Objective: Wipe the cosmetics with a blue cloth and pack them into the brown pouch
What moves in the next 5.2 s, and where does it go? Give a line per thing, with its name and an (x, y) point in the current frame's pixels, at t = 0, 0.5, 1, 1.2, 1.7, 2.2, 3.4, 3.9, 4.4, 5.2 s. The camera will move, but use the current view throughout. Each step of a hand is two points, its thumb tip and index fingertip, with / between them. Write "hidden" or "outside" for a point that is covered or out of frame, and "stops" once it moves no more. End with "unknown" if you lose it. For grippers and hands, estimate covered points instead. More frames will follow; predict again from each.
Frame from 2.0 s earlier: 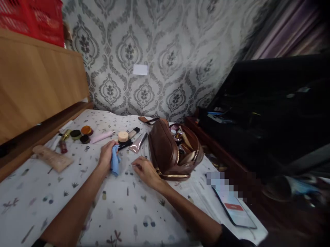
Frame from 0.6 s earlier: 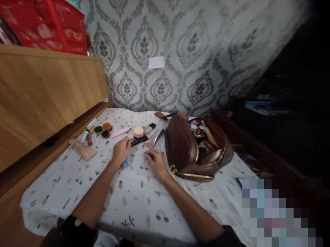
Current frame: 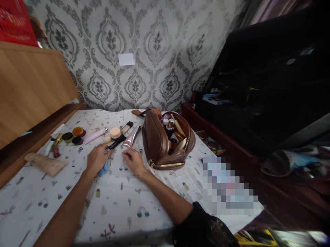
blue cloth: (105, 169) (110, 171) (119, 171) (117, 169) (106, 159) (119, 152) (102, 145) (124, 157) (116, 149) (104, 149)
black cosmetic tube: (116, 143) (125, 148) (115, 148) (126, 157) (114, 155) (115, 149) (108, 150) (114, 139) (109, 143) (103, 151)
left hand: (111, 149)/(109, 149) (121, 150)/(119, 156) (128, 153)/(129, 156) (125, 151)/(124, 156) (107, 144)/(103, 142) (116, 148)/(119, 145) (104, 142)/(100, 143) (126, 147)/(126, 148) (111, 138)/(113, 141) (98, 133)/(103, 137)
right hand: (126, 156)/(121, 154) (124, 156)/(122, 149) (129, 162)/(127, 145) (126, 161)/(125, 146) (123, 158)/(121, 155) (126, 153)/(124, 155) (121, 153)/(123, 152) (126, 147)/(128, 148) (120, 152)/(125, 152) (119, 154)/(122, 159)

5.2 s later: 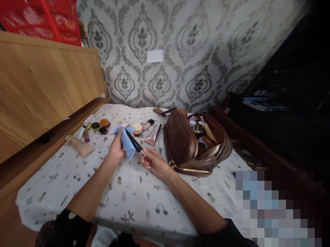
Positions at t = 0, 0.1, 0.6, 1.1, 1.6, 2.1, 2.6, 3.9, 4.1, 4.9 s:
blue cloth: (127, 142) (127, 142) (139, 147) (143, 148) (142, 149) (141, 148) (140, 146) (131, 148) (130, 147) (131, 141)
black cosmetic tube: (135, 143) (134, 143) (141, 133) (142, 131) (140, 132) (139, 132) (145, 131) (152, 144) stops
left hand: (123, 126)/(127, 130) (122, 126)/(126, 130) (140, 136)/(143, 140) (149, 144)/(148, 145) (149, 144)/(148, 144) (143, 137)/(142, 140) (146, 143)/(146, 144) (135, 134)/(133, 145) (135, 133)/(134, 142) (139, 140)/(136, 137)
right hand: (143, 149)/(144, 155) (142, 150)/(142, 154) (146, 145)/(145, 149) (148, 145)/(148, 150) (148, 146)/(151, 150) (143, 148)/(148, 151) (145, 145)/(147, 155) (149, 144)/(150, 140) (150, 143)/(151, 139) (151, 141)/(153, 139)

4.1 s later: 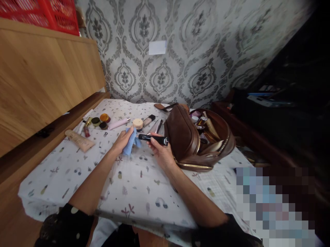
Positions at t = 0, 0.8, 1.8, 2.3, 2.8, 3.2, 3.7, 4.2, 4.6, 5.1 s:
blue cloth: (130, 142) (131, 136) (125, 137) (131, 141) (142, 151) (145, 149) (139, 145) (139, 146) (142, 150) (143, 150)
black cosmetic tube: (154, 139) (154, 138) (144, 134) (154, 135) (164, 130) (155, 133) (146, 155) (183, 127) (213, 113) (208, 113)
left hand: (135, 128)/(134, 138) (139, 135)/(137, 132) (132, 125)/(127, 130) (140, 129)/(135, 134) (152, 138)/(147, 144) (154, 138)/(151, 144) (143, 130)/(143, 137) (144, 131)/(143, 140) (149, 135)/(146, 143) (151, 137)/(149, 144)
right hand: (151, 138)/(152, 135) (152, 137)/(154, 134) (153, 137)/(154, 136) (155, 136)/(156, 133) (154, 136)/(153, 135) (150, 143)/(153, 144) (141, 163)/(149, 164) (179, 134)/(182, 129) (215, 122)/(219, 119) (213, 122)/(212, 117)

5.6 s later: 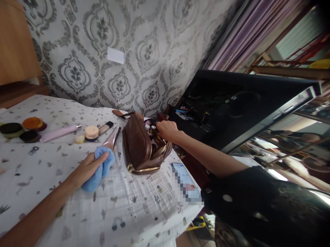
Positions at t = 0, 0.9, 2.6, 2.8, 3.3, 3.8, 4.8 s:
blue cloth: (100, 168) (150, 124) (95, 138) (80, 134) (94, 124) (89, 161) (95, 171)
black cosmetic tube: (157, 128) (157, 127) hidden (161, 135) stops
navy and beige round jar: (92, 133) (92, 133) (92, 133) (92, 133) (96, 132) (103, 149) (104, 159)
left hand: (111, 153)/(103, 166) (150, 124)/(147, 126) (101, 130)/(97, 132) (80, 127)/(77, 129) (99, 133)/(94, 123) (99, 141)/(96, 137) (102, 150)/(101, 151)
right hand: (159, 132)/(159, 129) (159, 132)/(157, 129) (144, 136)/(140, 137) (112, 166)/(110, 168) (100, 161)/(95, 158) (109, 151)/(101, 146) (92, 169)/(101, 148)

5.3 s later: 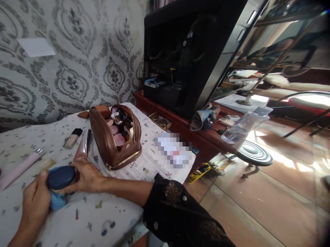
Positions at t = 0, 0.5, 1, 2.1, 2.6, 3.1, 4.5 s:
blue cloth: (57, 200) (58, 196) (59, 198) (54, 190) (58, 178) (60, 183) (46, 189)
navy and beige round jar: (62, 179) (69, 171) (68, 173) (74, 164) (74, 162) (74, 165) (63, 176)
left hand: (47, 170)/(53, 178) (51, 169)/(56, 178) (68, 175)/(69, 161) (56, 173)/(62, 177) (49, 176)/(48, 159) (56, 174)/(57, 158) (34, 173)/(36, 167)
right hand: (55, 198)/(64, 173) (60, 186)/(68, 165) (67, 186)/(66, 168) (68, 165)/(73, 159) (70, 160)/(76, 158) (64, 171)/(69, 165) (60, 182)/(64, 167)

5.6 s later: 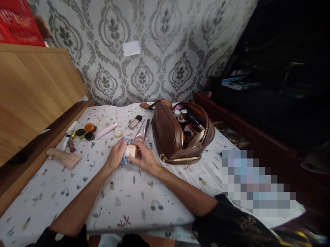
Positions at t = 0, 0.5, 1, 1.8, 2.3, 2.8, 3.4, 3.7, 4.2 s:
blue cloth: (124, 155) (123, 155) (124, 153) (126, 142) (125, 150) (123, 157) (162, 161) (181, 155) (181, 154)
navy and beige round jar: (130, 151) (129, 152) (130, 151) (127, 156) (137, 146) (130, 154) (172, 180) (186, 177) (186, 174)
left hand: (126, 140)/(130, 145) (124, 138)/(124, 147) (123, 141)/(128, 144) (120, 139)/(119, 147) (123, 140)/(125, 139) (126, 142)/(129, 147) (160, 159)/(166, 150) (173, 155)/(189, 142) (176, 150)/(187, 141)
right hand: (127, 158)/(129, 144) (128, 160)/(127, 144) (126, 157)/(130, 146) (127, 163)/(125, 155) (127, 155)/(136, 138) (125, 166)/(131, 144) (170, 196)/(165, 163) (191, 197)/(177, 162) (183, 190)/(182, 157)

